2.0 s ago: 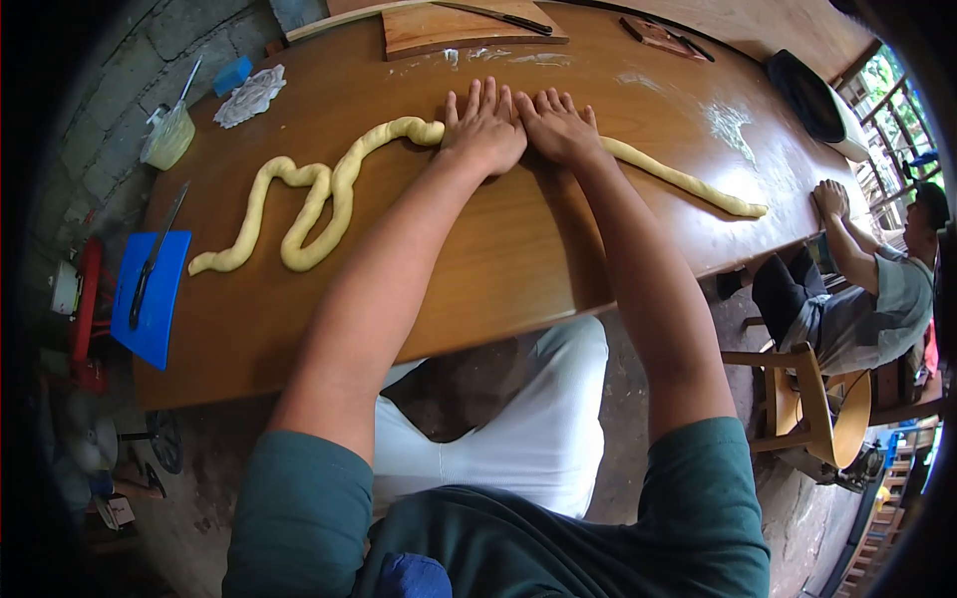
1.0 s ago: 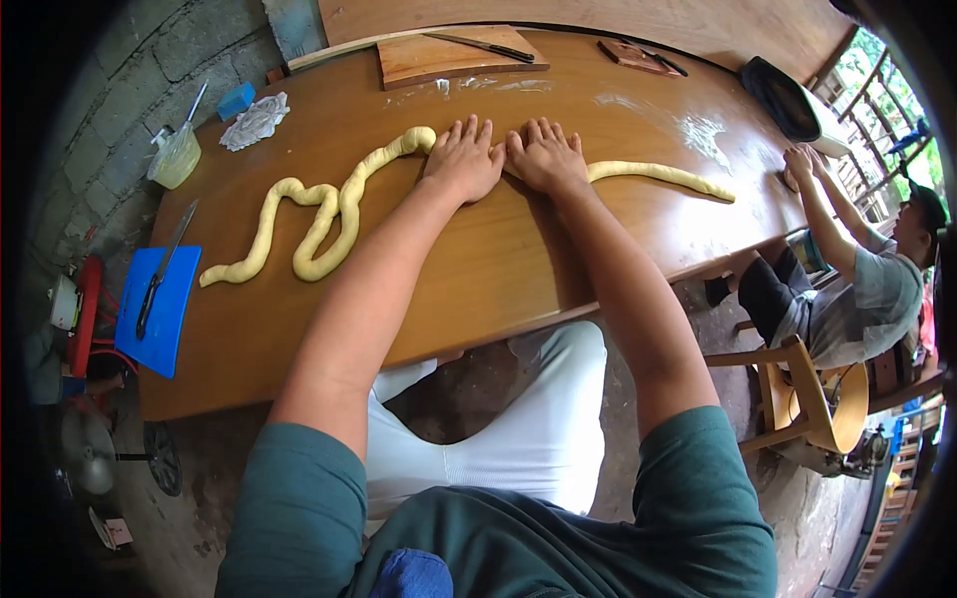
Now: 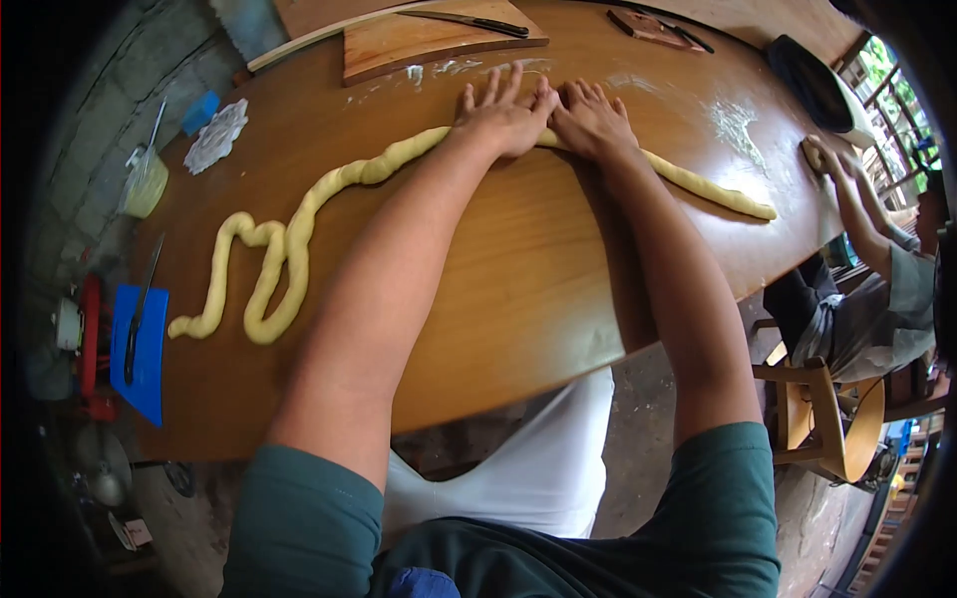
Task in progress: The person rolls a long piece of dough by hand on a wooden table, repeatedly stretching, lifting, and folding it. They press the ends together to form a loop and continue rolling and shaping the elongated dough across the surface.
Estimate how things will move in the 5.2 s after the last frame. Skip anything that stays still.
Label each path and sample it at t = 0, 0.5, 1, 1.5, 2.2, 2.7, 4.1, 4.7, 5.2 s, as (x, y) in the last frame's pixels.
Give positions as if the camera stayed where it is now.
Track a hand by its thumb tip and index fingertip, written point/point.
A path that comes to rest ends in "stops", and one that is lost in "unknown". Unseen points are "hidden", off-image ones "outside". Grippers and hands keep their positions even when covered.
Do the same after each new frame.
long yellow dough rope: (401, 152) (401, 134) (348, 179) (417, 210) (409, 117) (425, 155) (397, 124) (350, 234) (376, 249)
left hand: (556, 101)/(541, 77) (526, 88)/(519, 56) (501, 242)/(520, 207) (397, 230)/(380, 179) (383, 64)/(366, 51) (406, 144)/(383, 114) (366, 93)/(357, 71) (455, 288)/(443, 258) (311, 265)/(297, 242)
right hand: (546, 97)/(572, 85) (545, 77)/(559, 82) (571, 232)/(570, 207) (495, 262)/(514, 198) (454, 55)/(488, 40) (441, 149)/(456, 124) (454, 71)/(483, 71) (536, 227)/(532, 210) (430, 278)/(436, 258)

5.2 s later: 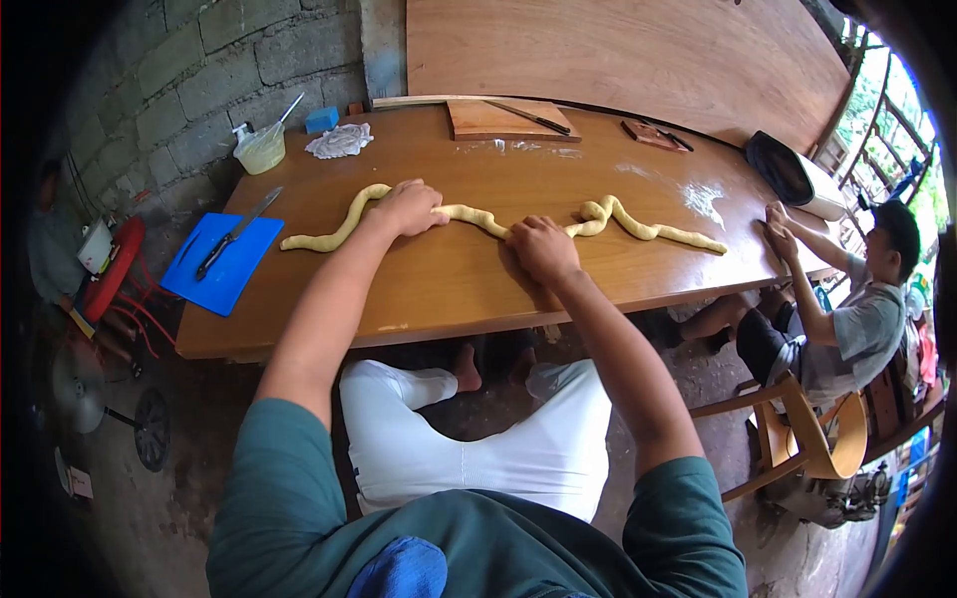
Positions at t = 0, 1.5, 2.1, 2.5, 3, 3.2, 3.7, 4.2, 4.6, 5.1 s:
long yellow dough rope: (486, 221) (531, 201) (493, 256) (491, 217) (503, 200) (512, 196) (515, 189) (515, 188) (436, 226) (504, 169)
left hand: (441, 221)/(431, 209) (460, 198)/(451, 180) (399, 202)/(410, 193) (389, 203)/(384, 202) (427, 190)/(425, 182) (428, 173)/(422, 164) (421, 142)/(415, 134) (429, 188)/(416, 175) (388, 232)/(387, 220) (357, 238)/(349, 229)
right hand: (515, 241)/(518, 235) (475, 202)/(482, 192) (512, 276)/(525, 269) (537, 212)/(543, 206) (419, 210)/(430, 192) (426, 185)/(440, 172) (432, 153)/(442, 146) (442, 202)/(450, 191) (455, 230)/(466, 225) (517, 148)/(535, 153)

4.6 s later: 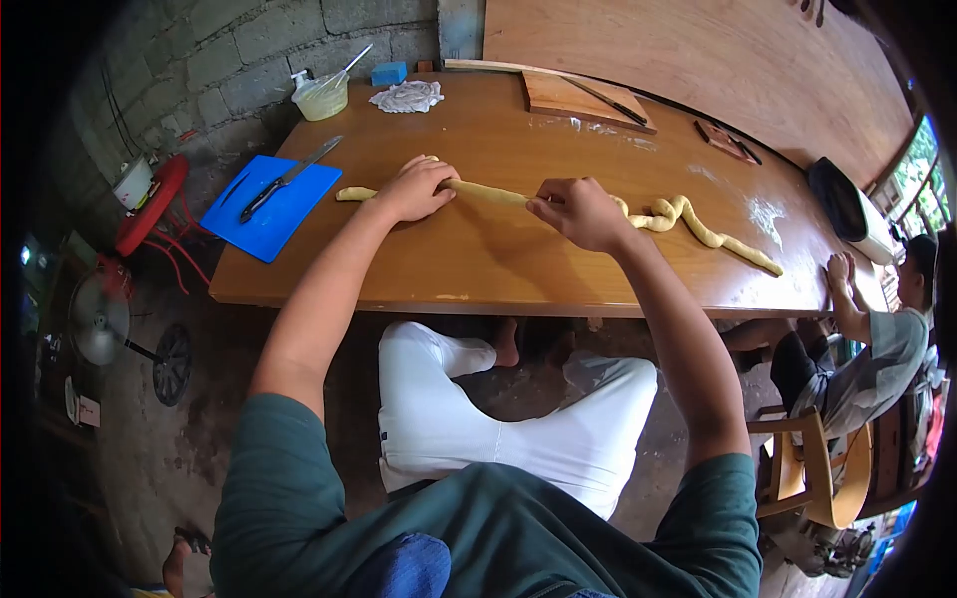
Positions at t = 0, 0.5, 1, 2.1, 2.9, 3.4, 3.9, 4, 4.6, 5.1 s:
long yellow dough rope: (511, 197) (591, 150) (590, 183) (581, 176) (588, 186) (601, 191) (593, 187) (592, 185) (579, 189) (584, 191)
left hand: (456, 196)/(457, 183) (422, 198)/(414, 188) (458, 193)/(455, 168) (456, 146)/(443, 125) (478, 210)/(483, 185) (468, 131)/(459, 117) (466, 143)/(453, 125) (470, 156)/(455, 136) (421, 209)/(420, 180) (424, 133)/(414, 120)
right hand: (535, 206)/(544, 202) (611, 132)/(626, 141) (457, 180)/(466, 172) (465, 149)/(478, 137) (509, 197)/(519, 181) (502, 130)/(526, 124) (495, 141)/(511, 133) (492, 161)/(509, 146) (463, 213)/(470, 194) (444, 133)/(473, 123)

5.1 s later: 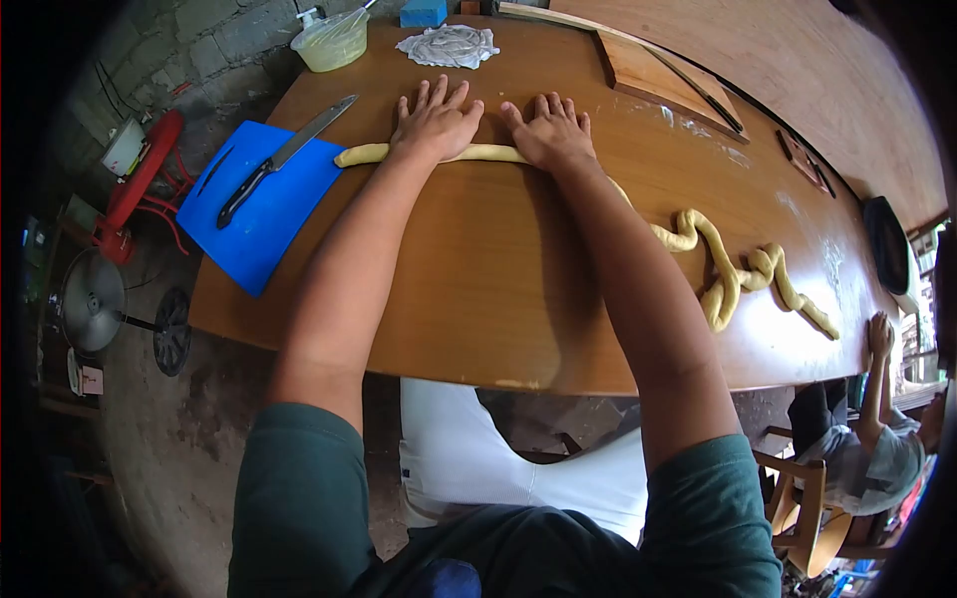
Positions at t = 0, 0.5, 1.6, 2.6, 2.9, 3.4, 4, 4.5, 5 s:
long yellow dough rope: (685, 224) (684, 223) (718, 246) (712, 234) (702, 225) (676, 213) (697, 220) (718, 243) (820, 88)
left hand: (476, 104)/(460, 82) (473, 123)/(460, 95) (427, 256)/(426, 236) (385, 254)/(384, 225) (429, 214)/(432, 174) (454, 104)/(445, 76) (461, 197)/(463, 162) (412, 217)/(399, 207) (408, 187)/(400, 159)
right hand: (508, 108)/(545, 95) (501, 126)/(525, 106) (607, 279)/(608, 261) (446, 332)/(460, 262) (443, 260)/(468, 199) (491, 110)/(517, 100) (467, 229)/(487, 189) (705, 269)/(720, 266) (900, 128)/(882, 135)

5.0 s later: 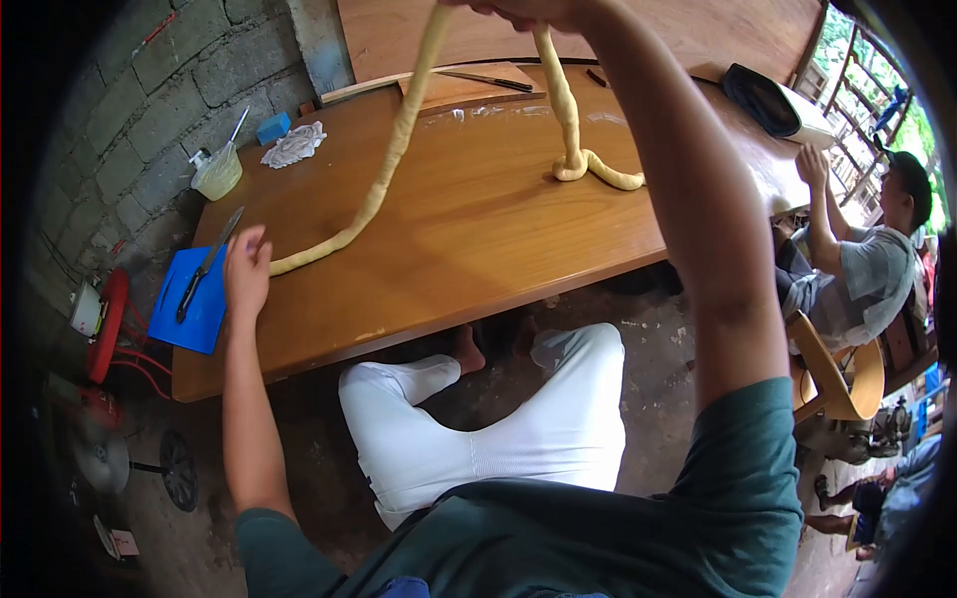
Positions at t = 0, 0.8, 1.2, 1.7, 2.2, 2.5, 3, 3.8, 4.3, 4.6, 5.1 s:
long yellow dough rope: (434, 30) (404, 68) (437, 72) (451, 116) (469, 129) (473, 134) (421, 136) (441, 117) (387, 128) (384, 128) (415, 117)
left hand: (270, 242)/(262, 228) outside (230, 54)/(228, 65) (323, 74)/(322, 86) (295, 266)/(290, 249) (270, 289)/(260, 290) (246, 364)/(275, 359) unknown
right hand: outside/(464, 12) (486, 219)/(488, 213) (647, 126)/(649, 124) (592, 117)/(598, 122) (644, 182)/(645, 174) (671, 198)/(665, 178) (686, 177)/(688, 187) outside (599, 118)/(588, 118) (538, 125)/(517, 131) (346, 225)/(344, 237)

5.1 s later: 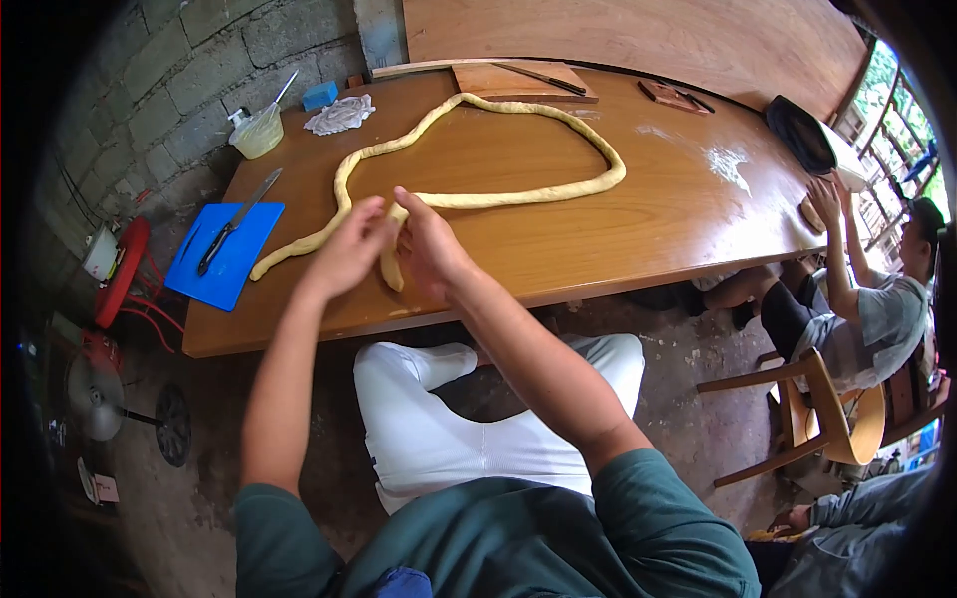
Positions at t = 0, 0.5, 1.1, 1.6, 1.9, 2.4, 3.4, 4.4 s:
long yellow dough rope: (481, 102) (465, 101) (474, 106) (468, 97) (479, 99) (504, 106) (466, 105) (484, 108)
left hand: (386, 228)/(374, 204) (402, 236)/(398, 225) (463, 246)/(458, 205) (459, 132)/(448, 117) (465, 143)/(457, 129) (448, 236)/(449, 220) (289, 259)/(280, 247) (354, 280)/(346, 262)
right hand: (398, 197)/(391, 210) (559, 190)/(569, 178) (483, 228)/(496, 192) (466, 122)/(483, 107) (471, 125)/(479, 121) (499, 219)/(502, 201) (442, 261)/(439, 231) (486, 217)/(499, 209)

